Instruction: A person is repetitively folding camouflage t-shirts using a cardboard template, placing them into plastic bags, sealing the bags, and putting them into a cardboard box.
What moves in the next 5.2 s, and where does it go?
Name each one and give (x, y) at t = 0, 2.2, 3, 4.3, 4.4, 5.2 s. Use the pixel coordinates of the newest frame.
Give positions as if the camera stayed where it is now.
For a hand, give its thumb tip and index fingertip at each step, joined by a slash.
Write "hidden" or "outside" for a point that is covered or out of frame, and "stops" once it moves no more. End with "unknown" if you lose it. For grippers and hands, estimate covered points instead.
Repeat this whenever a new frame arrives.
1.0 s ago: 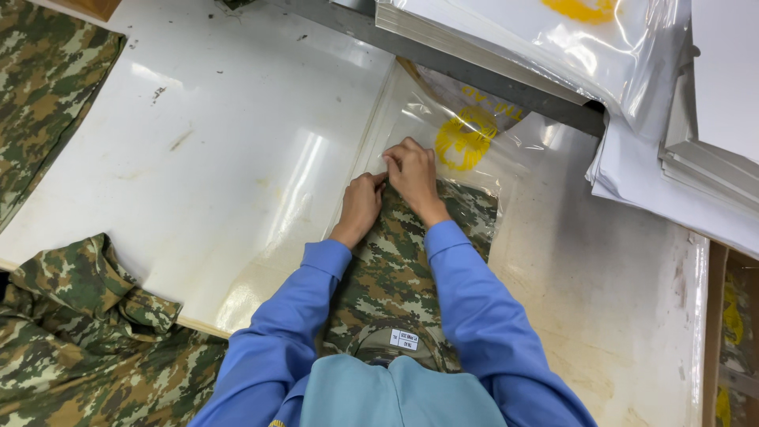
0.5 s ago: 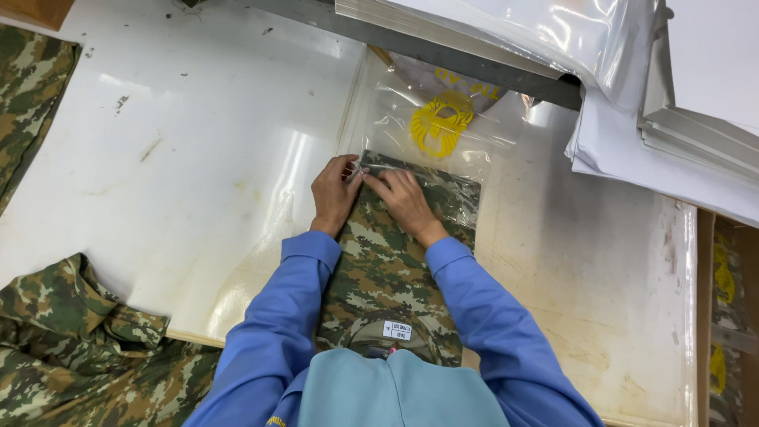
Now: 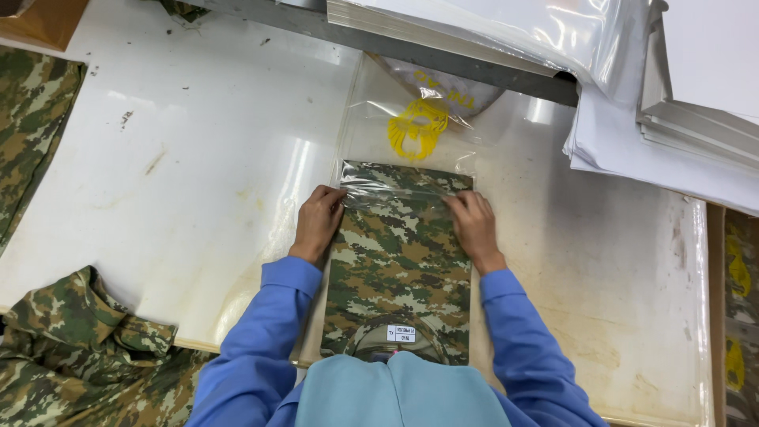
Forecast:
folded camouflage t-shirt: (400, 261) hidden (454, 305) outside hidden hidden
clear plastic bag with yellow emblem: (413, 130) hidden (458, 318) outside hidden hidden
camouflage t-shirt: (83, 374) (83, 374) (83, 374) (83, 374) (83, 374) outside
left hand: (341, 213)/(347, 202) outside (415, 406)/(411, 383) outside outside/(517, 420) outside
right hand: (452, 213)/(441, 208) outside (478, 413)/(437, 418) outside (710, 339)/outside (232, 412)/(208, 409)

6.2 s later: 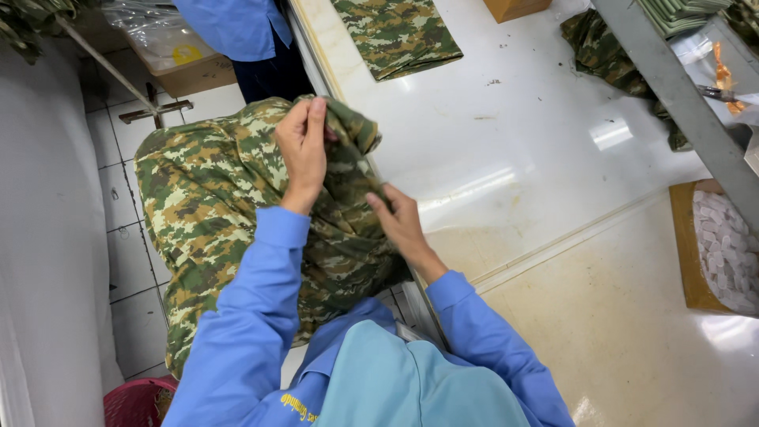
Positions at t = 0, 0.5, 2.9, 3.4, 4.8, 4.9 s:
camouflage t-shirt: (255, 208) (267, 211) (552, 334) (577, 330) (531, 308) (521, 314)
left hand: (327, 108)/(337, 136) (305, 180)/(285, 164) unknown
right hand: (368, 202)/(373, 210) (364, 208)/(358, 192) outside outside (735, 368)/(749, 368) (737, 370)/(749, 370)

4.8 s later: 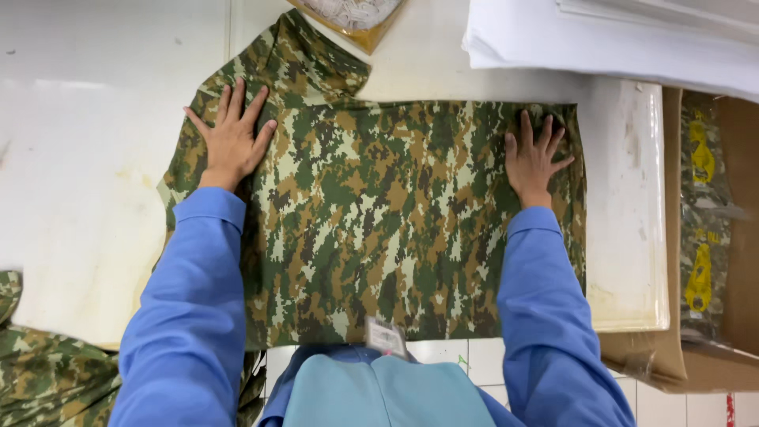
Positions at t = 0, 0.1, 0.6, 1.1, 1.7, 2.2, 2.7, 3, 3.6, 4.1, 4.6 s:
camouflage t-shirt: (385, 213) (385, 225) (351, 214) (363, 202) (377, 210) (394, 205) (423, 189) stops
white cardboard template: hidden hidden hidden hidden outside (520, 163) (367, 255) (304, 292) (267, 252) (260, 251) (253, 256)
left hand: (276, 125)/(267, 94) (277, 125)/(267, 96) (217, 331)/(170, 317) (180, 370)/(168, 376) outside/(132, 421) (175, 404)/(147, 385) (74, 397)/(158, 330) (151, 328)/(191, 301) (154, 340)/(143, 320) (135, 350)/(115, 333) (136, 352)/(116, 336)
right hand: (510, 142)/(524, 120) (513, 141)/(527, 121) (583, 350)/(601, 353) (614, 368)/(635, 356) (628, 47)/outside unknown

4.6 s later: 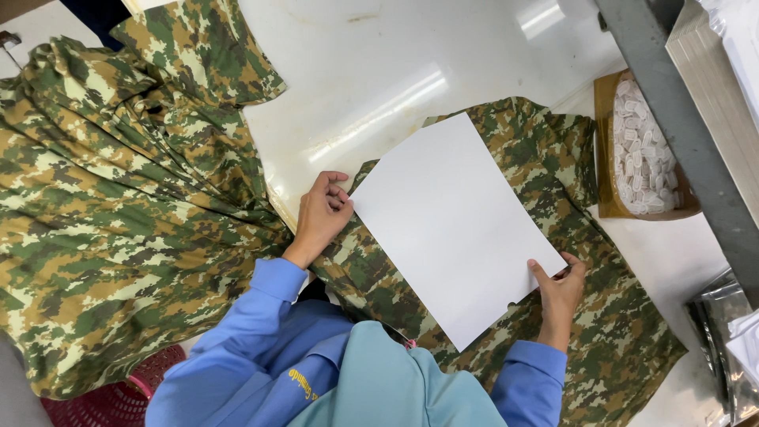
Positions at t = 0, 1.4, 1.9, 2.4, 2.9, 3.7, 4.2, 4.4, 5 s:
camouflage t-shirt: (504, 267) (516, 263) (534, 289) (510, 291) (480, 260) (463, 273) (464, 280) (469, 287) (476, 291)
white cardboard template: (454, 228) (464, 230) (481, 193) (483, 219) stops
left hand: (350, 211)/(346, 186) (349, 304)/(329, 272) (496, 230)/(485, 240) (497, 311)/(517, 311) (521, 308)/(516, 303) (554, 296)/(571, 285) (612, 160)/(599, 139) (602, 202)/(609, 206) (406, 246)/(412, 228)
right hand: (535, 267)/(567, 265) (498, 311)/(505, 277) (498, 319)/(501, 293) (504, 353)/(523, 346) outside outside/(696, 422) (689, 356)/(702, 361) (694, 405)/(695, 404) (558, 343)/(553, 322)

